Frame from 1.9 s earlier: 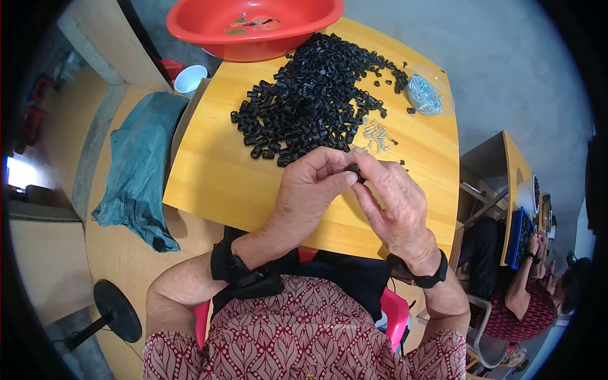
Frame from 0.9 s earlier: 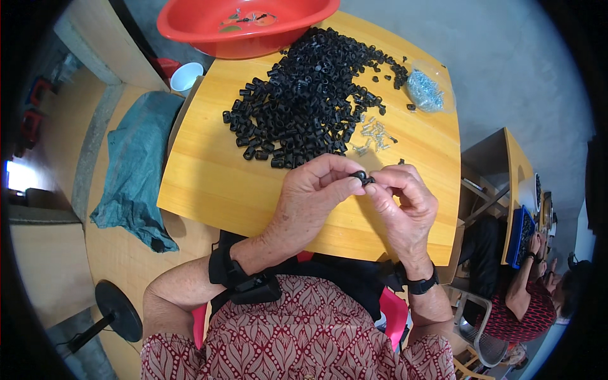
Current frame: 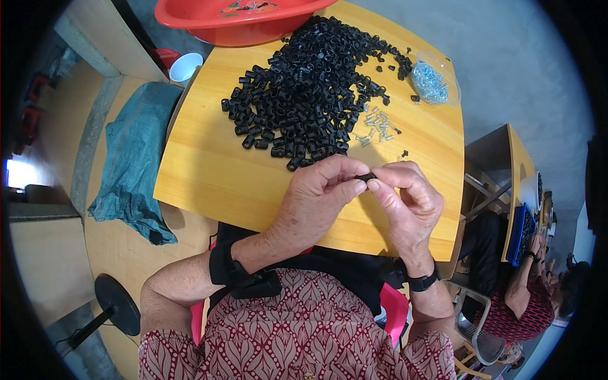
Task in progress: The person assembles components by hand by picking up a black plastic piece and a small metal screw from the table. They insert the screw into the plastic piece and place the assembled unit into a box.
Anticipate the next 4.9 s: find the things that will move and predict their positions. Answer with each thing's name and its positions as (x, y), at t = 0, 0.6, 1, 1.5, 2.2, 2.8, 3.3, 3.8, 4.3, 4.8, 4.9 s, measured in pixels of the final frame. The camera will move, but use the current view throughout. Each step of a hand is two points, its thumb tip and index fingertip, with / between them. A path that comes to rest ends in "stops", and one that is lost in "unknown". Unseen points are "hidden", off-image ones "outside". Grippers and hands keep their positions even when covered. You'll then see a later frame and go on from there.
black plastic housing: (362, 178) (360, 178) (365, 181) (360, 185) (360, 185) (364, 187) (373, 185) (370, 189) (370, 184) stops
left hand: (361, 185)/(364, 174) (356, 185)/(361, 176) (364, 188)/(367, 178) (359, 192)/(360, 181) (356, 190)/(358, 181) (363, 193)/(366, 187) stops
right hand: (369, 189)/(375, 176) (362, 194)/(371, 172) (374, 189)/(380, 177) (375, 193)/(378, 182) (366, 195)/(372, 183) (360, 198)/(374, 181) (370, 195)/(382, 181) (369, 195)/(380, 183) (376, 193)/(383, 185) (369, 196)/(378, 183) (367, 196)/(377, 183)

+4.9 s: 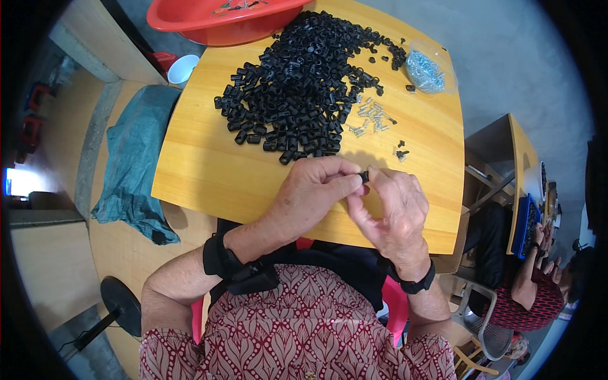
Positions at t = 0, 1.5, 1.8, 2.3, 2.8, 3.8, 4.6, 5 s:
black plastic housing: (363, 177) hidden (139, 126) hidden hidden hidden (341, 172) (341, 167)
left hand: (356, 181)/(361, 181) (306, 163)/(317, 146) (136, 125)/(138, 115) (147, 137)/(151, 130) (241, 160)/(251, 152) (324, 161)/(333, 156) (338, 179)/(342, 171) (338, 174)/(342, 165)
right hand: (364, 188)/(372, 174) (350, 185)/(364, 174) (429, 147)/(433, 138) (414, 105)/(413, 97) (399, 98)/(401, 96) (383, 92)/(382, 78) (406, 117)/(407, 115) (393, 116)/(392, 112)

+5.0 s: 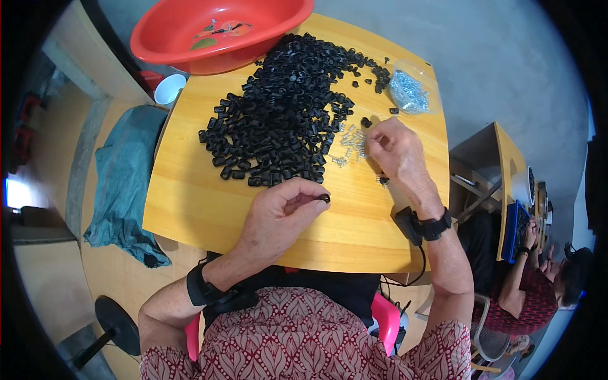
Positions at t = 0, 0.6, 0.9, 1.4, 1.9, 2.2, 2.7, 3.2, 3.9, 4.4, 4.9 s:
black plastic housing: (324, 198) (330, 199) (328, 202) (332, 200) (325, 206) (330, 210) (326, 211) (331, 208) (321, 205) (326, 208) (327, 211)
small metal spring screw: hidden (335, 202) (335, 203) (335, 205) (330, 209) (335, 215) (331, 216) hidden hidden hidden hidden
left hand: (322, 205)/(325, 196) (327, 207)/(329, 194) (324, 209)/(326, 197) (326, 207)/(329, 195) (322, 212)/(326, 201) (328, 217)/(332, 204) (322, 215)/(327, 207) (326, 215)/(330, 203) (318, 210)/(323, 200) (321, 215)/(323, 204) (321, 216)/(325, 207)
right hand: (375, 141)/(374, 137) (345, 208)/(346, 203) (340, 209)/(342, 203) (337, 213)/(338, 198) (338, 222)/(339, 210) (342, 220)/(344, 209) (336, 224)/(337, 213) (342, 219)/(345, 210) (336, 226)/(334, 212) (398, 115)/(397, 107) (375, 132)/(380, 128)

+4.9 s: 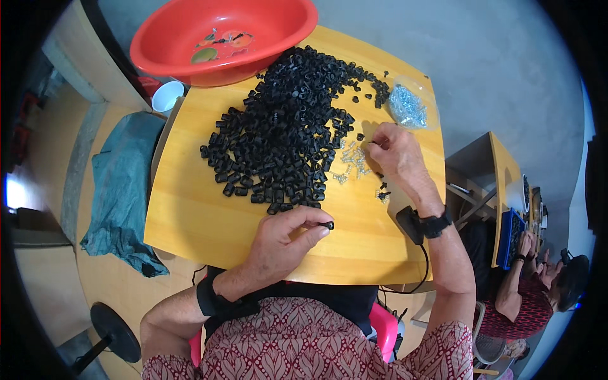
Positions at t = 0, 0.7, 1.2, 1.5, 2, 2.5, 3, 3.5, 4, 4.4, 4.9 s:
black plastic housing: (328, 225) (333, 210) (336, 212) (333, 208) (340, 215) (339, 219) (338, 221) (343, 217) (345, 224) (343, 230) (155, 166)
small black plastic plunger: (370, 143) (359, 175) (346, 206) (337, 229) (353, 220) (344, 224) (344, 224) (348, 220) (350, 224) hidden hidden
left hand: (322, 231)/(326, 221) (330, 218)/(332, 203) (334, 224)/(337, 208) (331, 222)/(333, 204) (338, 225)/(340, 212) (335, 226)/(339, 211) (335, 227)/(337, 215) (337, 224)/(340, 213) (340, 231)/(341, 227) (336, 235)/(340, 228) (148, 172)/(153, 153)
right hand: (373, 147)/(379, 143) (336, 225)/(343, 221) (336, 230)/(345, 225) (338, 234)/(345, 224) (356, 226)/(363, 215) (347, 227)/(352, 216) (344, 230)/(348, 219) (343, 232)/(357, 214) (344, 231)/(357, 216) (341, 235)/(350, 222) (387, 195)/(394, 181)

